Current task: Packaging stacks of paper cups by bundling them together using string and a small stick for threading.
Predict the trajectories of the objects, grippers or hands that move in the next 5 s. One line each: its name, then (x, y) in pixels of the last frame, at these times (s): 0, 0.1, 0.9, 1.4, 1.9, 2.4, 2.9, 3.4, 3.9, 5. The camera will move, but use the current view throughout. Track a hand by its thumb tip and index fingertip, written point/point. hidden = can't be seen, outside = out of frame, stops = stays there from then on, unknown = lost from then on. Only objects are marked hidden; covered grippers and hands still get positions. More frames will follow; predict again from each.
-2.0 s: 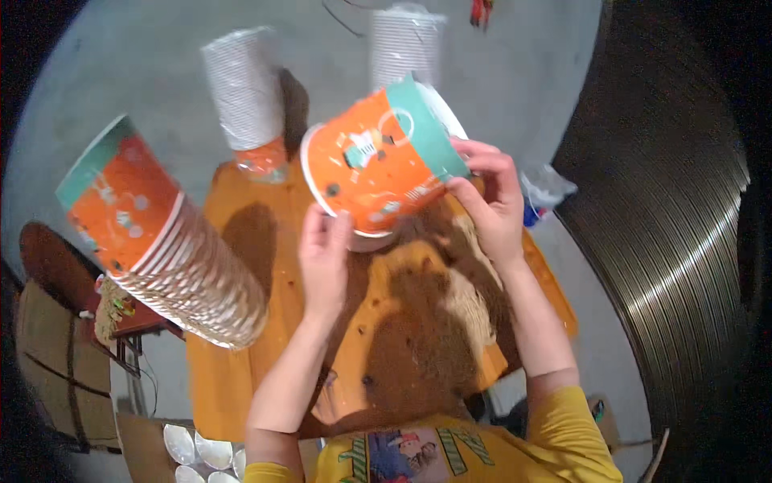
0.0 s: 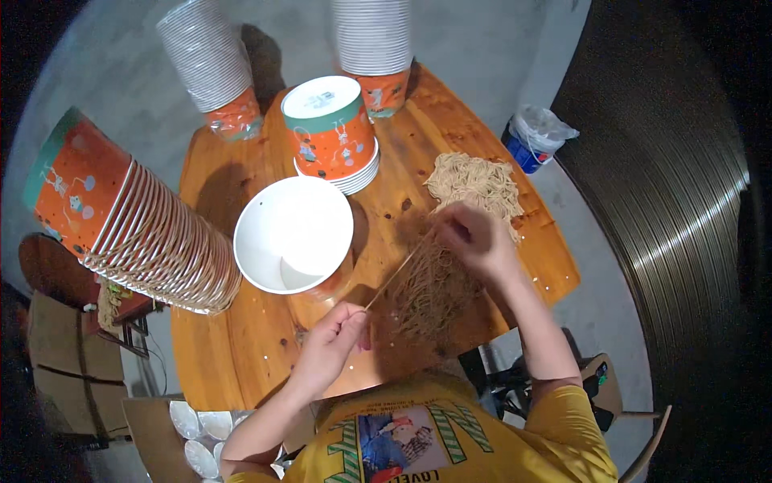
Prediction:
piece of tan string: (397, 273) (366, 303) (343, 278) (346, 279) (340, 283) (353, 299) (352, 314) (349, 321) (348, 329) (336, 315)
left hand: (361, 313)/(371, 322) (353, 315)/(358, 325) (312, 293)/(303, 281) (313, 292)/(308, 278) (316, 271)/(322, 255) (336, 299)/(333, 289) (347, 322)/(339, 309) (332, 341)/(335, 323) (339, 340)/(330, 339) (336, 326)/(327, 316)
right hand: (446, 230)/(445, 224) (430, 250)/(426, 238) (356, 294)/(365, 292) (354, 291)/(362, 287) (347, 296)/(355, 289) (360, 306)/(365, 303) (360, 316)/(362, 314) (356, 321)/(360, 322) (356, 327)/(361, 326) (345, 316)/(345, 316)

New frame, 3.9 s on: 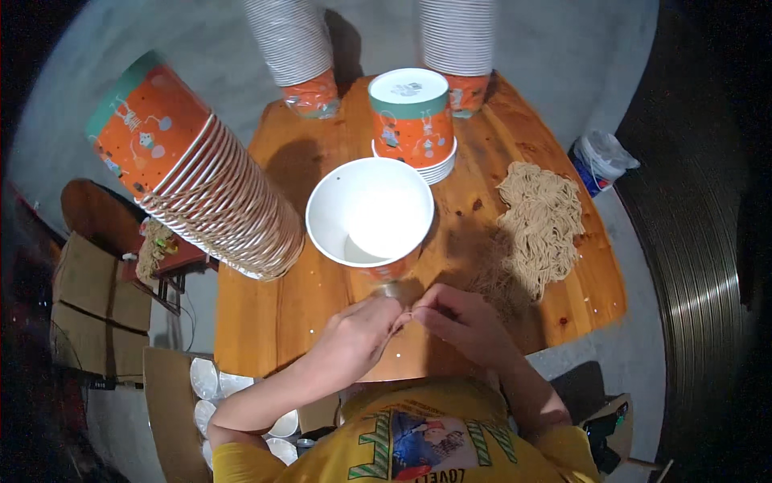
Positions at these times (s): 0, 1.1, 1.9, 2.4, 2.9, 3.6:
orange paper tub with white interior: (370, 216) (370, 216) (372, 215) (375, 216) (374, 209) (380, 204)
piece of tan string: (409, 314) (400, 298) (410, 258) (414, 258) (415, 257) (418, 270)
left hand: (398, 324)/(390, 321) (398, 309)/(392, 297) (388, 276)/(398, 252) (392, 275)/(406, 249) (401, 254)/(403, 249) (417, 285)/(427, 251)
right hand: (419, 313)/(421, 314) (408, 300)/(407, 301) (413, 264)/(421, 267) (415, 266)/(424, 266) (415, 262)/(421, 264) (428, 270)/(427, 280)

